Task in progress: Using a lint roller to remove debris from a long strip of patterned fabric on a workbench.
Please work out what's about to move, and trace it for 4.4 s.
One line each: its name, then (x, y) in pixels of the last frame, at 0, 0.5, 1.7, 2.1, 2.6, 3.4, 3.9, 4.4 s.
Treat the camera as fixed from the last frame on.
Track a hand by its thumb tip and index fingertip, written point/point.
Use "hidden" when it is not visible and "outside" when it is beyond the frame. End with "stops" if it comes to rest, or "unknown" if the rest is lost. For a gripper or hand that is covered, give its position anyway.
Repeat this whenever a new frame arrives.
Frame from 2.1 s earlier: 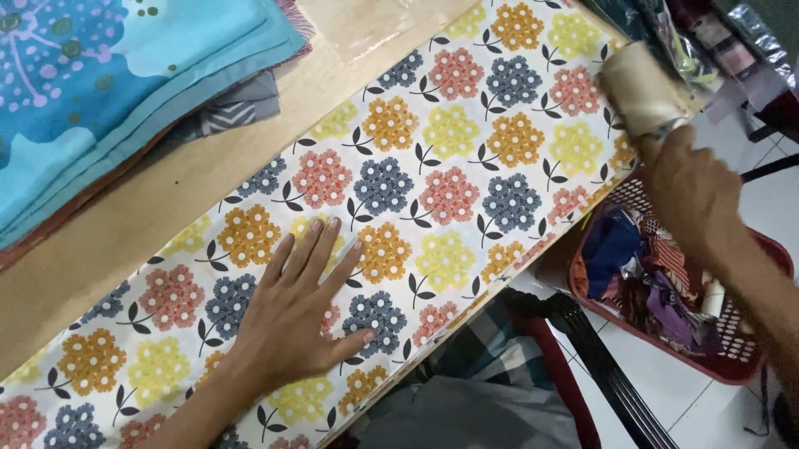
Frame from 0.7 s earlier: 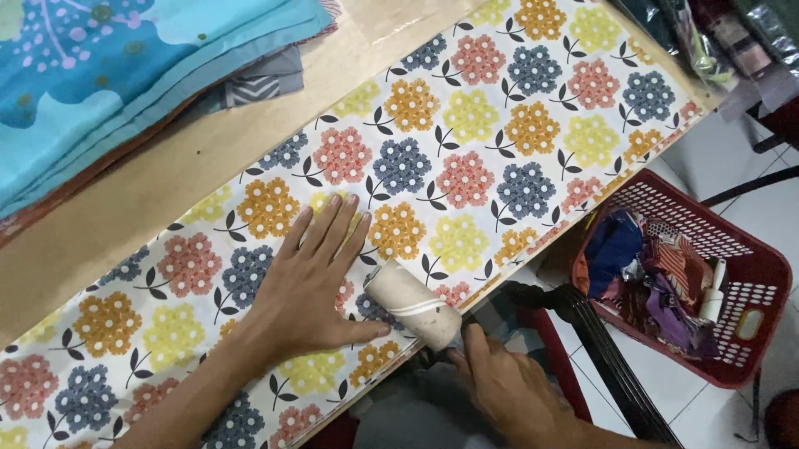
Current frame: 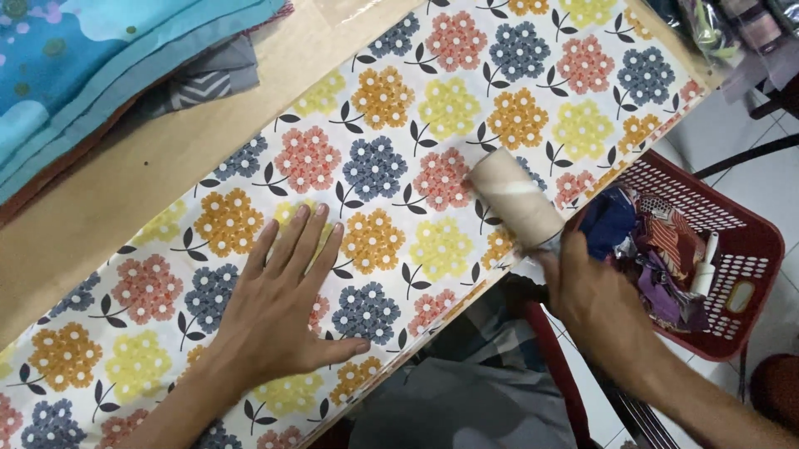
lint roller: (519, 203) (618, 131) (419, 197) (440, 167) (493, 111) (588, 38) (648, 12) (569, 59)
left hand: (370, 349)/(338, 228) (368, 354)/(337, 232) (370, 351)/(337, 243) (369, 352)/(336, 242) (369, 351)/(335, 237) (369, 354)/(337, 235) (370, 357)/(337, 246) (312, 283)/(259, 198)
right hand: (542, 264)/(559, 261) (630, 196)/(645, 191) (456, 248)/(477, 241) (469, 217)/(499, 218) (518, 162)/(547, 164) (605, 89)/(621, 118) (646, 58)/(670, 96) (561, 122)/(598, 123)

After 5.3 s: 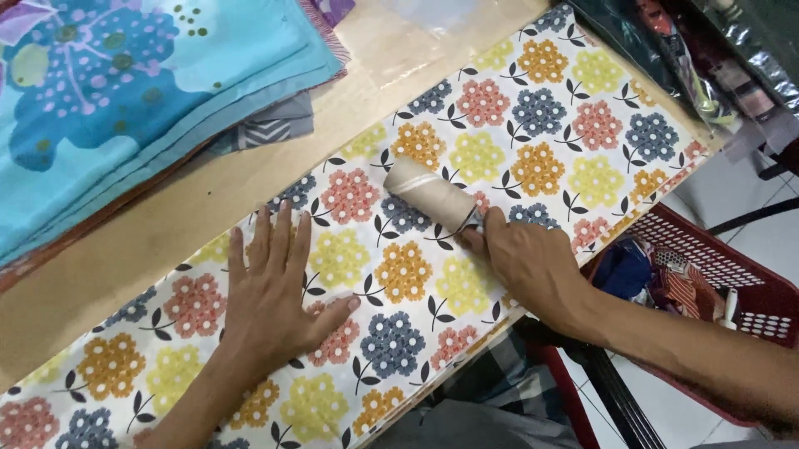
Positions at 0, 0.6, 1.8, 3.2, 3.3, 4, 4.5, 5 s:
lint roller: (436, 197) (525, 93) (349, 229) (571, 19) (582, 14) (455, 145) (385, 255) (458, 159)
left hand: (357, 300)/(306, 212) (357, 289)/(309, 199) (340, 287)/(285, 213) (338, 280)/(289, 199) (338, 283)/(288, 202) (343, 297)/(287, 209) (349, 303)/(304, 212) (350, 301)/(303, 208)
right hand: (468, 240)/(496, 237) (544, 134)/(566, 150) (382, 276)/(411, 274) (586, 60)/(601, 84) (596, 50)/(615, 86) (491, 202)/(508, 203) (413, 300)/(445, 295) (483, 207)/(509, 212)

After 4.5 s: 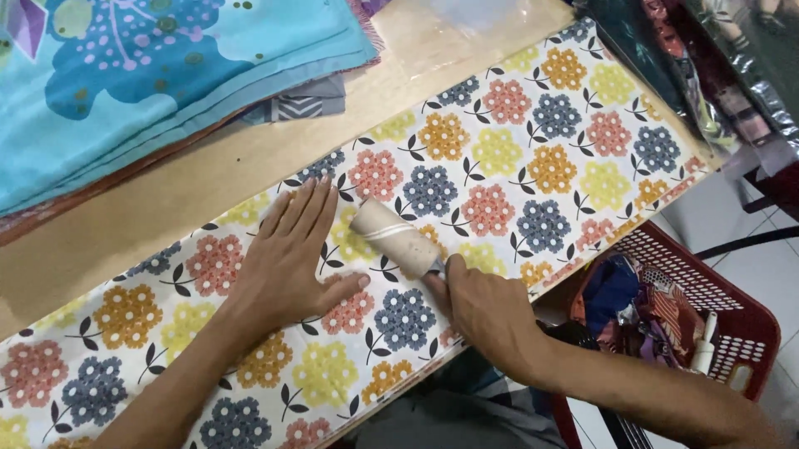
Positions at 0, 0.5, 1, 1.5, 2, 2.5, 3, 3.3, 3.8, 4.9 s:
lint roller: (401, 241) (478, 157) (556, 102) (638, 73) (474, 186) (429, 239) (510, 168) (573, 126) (652, 101) (416, 280)
left hand: (367, 279)/(334, 189) (368, 278)/(334, 185) (368, 278)/(335, 185) (362, 281)/(331, 191) (383, 293)/(354, 209) (385, 290)/(372, 213) (385, 291)/(373, 211) (384, 293)/(373, 212) (382, 297)/(372, 219) (388, 321)/(371, 224)
right hand: (426, 284)/(454, 284) (498, 203)/(520, 211) (568, 143)/(588, 162) (639, 108)/(651, 146) (500, 241)/(524, 236) (454, 287)/(482, 291) (528, 213)/(554, 222) (588, 174)/(610, 180) (652, 136)/(670, 171) (439, 328)/(471, 329)

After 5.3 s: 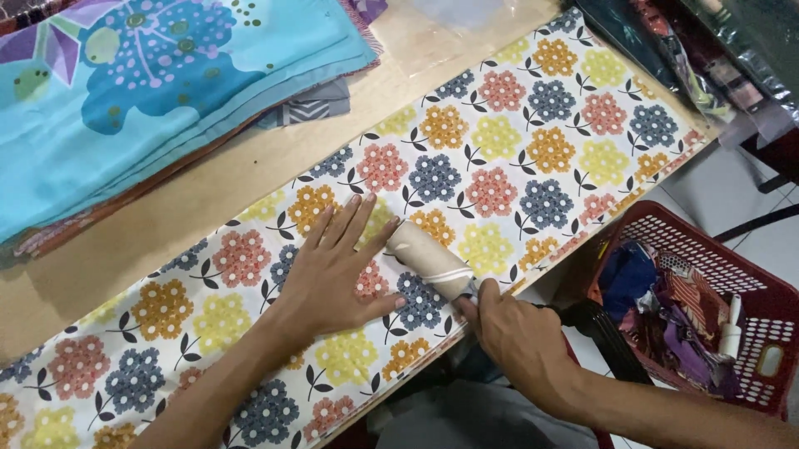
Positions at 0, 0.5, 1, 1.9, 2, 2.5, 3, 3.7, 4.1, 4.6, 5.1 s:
lint roller: (433, 263) (457, 236) (497, 196) (552, 151) (564, 144) (632, 111) (669, 101) (447, 291) (466, 269) (533, 202) (583, 164)
right hand: (461, 306)/(492, 309) (480, 281)/(513, 284) (517, 239)/(547, 249) (569, 193)/(592, 206) (580, 186)/(603, 196) (640, 149)/(667, 180) (672, 134)/(699, 162) (480, 335)/(496, 305) (492, 310)/(520, 307) (554, 243)/(580, 255) (596, 209)/(623, 227)

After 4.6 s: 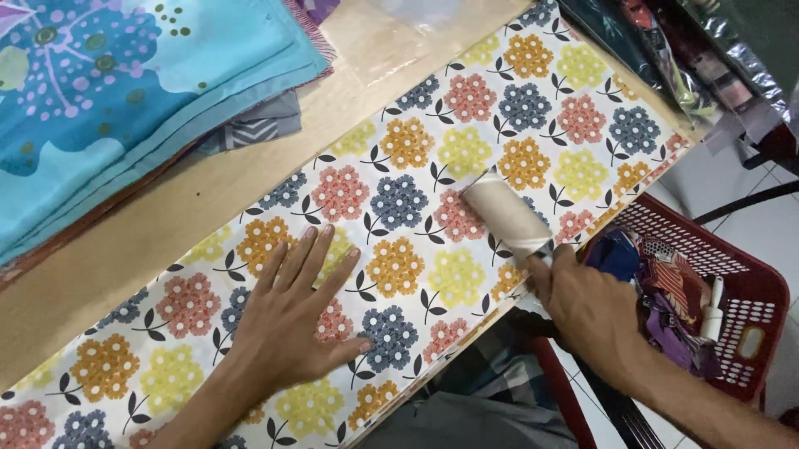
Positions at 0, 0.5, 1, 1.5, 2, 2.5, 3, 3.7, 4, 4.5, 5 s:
lint roller: (509, 218) (562, 176) (628, 144) (681, 125) (525, 222) (409, 328) (477, 255) (605, 157) (675, 131) (647, 102) (367, 41)
right hand: (531, 265)/(560, 274) (576, 226)/(605, 242) (634, 185)/(656, 218) (678, 171)/(714, 189) (550, 276)/(567, 288) (443, 374)/(469, 369) (503, 305)/(533, 301) (623, 202)/(637, 221) (685, 171)/(707, 199) (660, 162)/(669, 158) (410, 37)/(412, 17)

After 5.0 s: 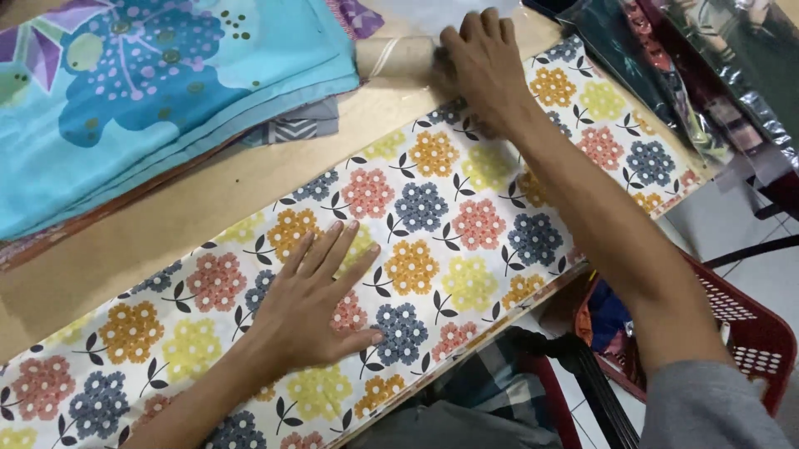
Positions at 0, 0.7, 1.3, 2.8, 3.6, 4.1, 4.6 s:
lint roller: (406, 59) (407, 30) stops
long floral fabric strip: (375, 253) (375, 253) (375, 253) (375, 253) (394, 242) (493, 175) (516, 155)
left hand: (384, 336)/(378, 247) (385, 336)/(379, 248) (384, 335)/(379, 250) (444, 153)/(445, 108) (561, 40)/(558, 35) outside outside
right hand: (446, 58)/(450, 41) (552, 133)/(549, 94) (456, 227)/(459, 174) (648, 141)/(676, 140) (659, 130)/(657, 147) outside/(790, 73) (787, 52)/(798, 63)

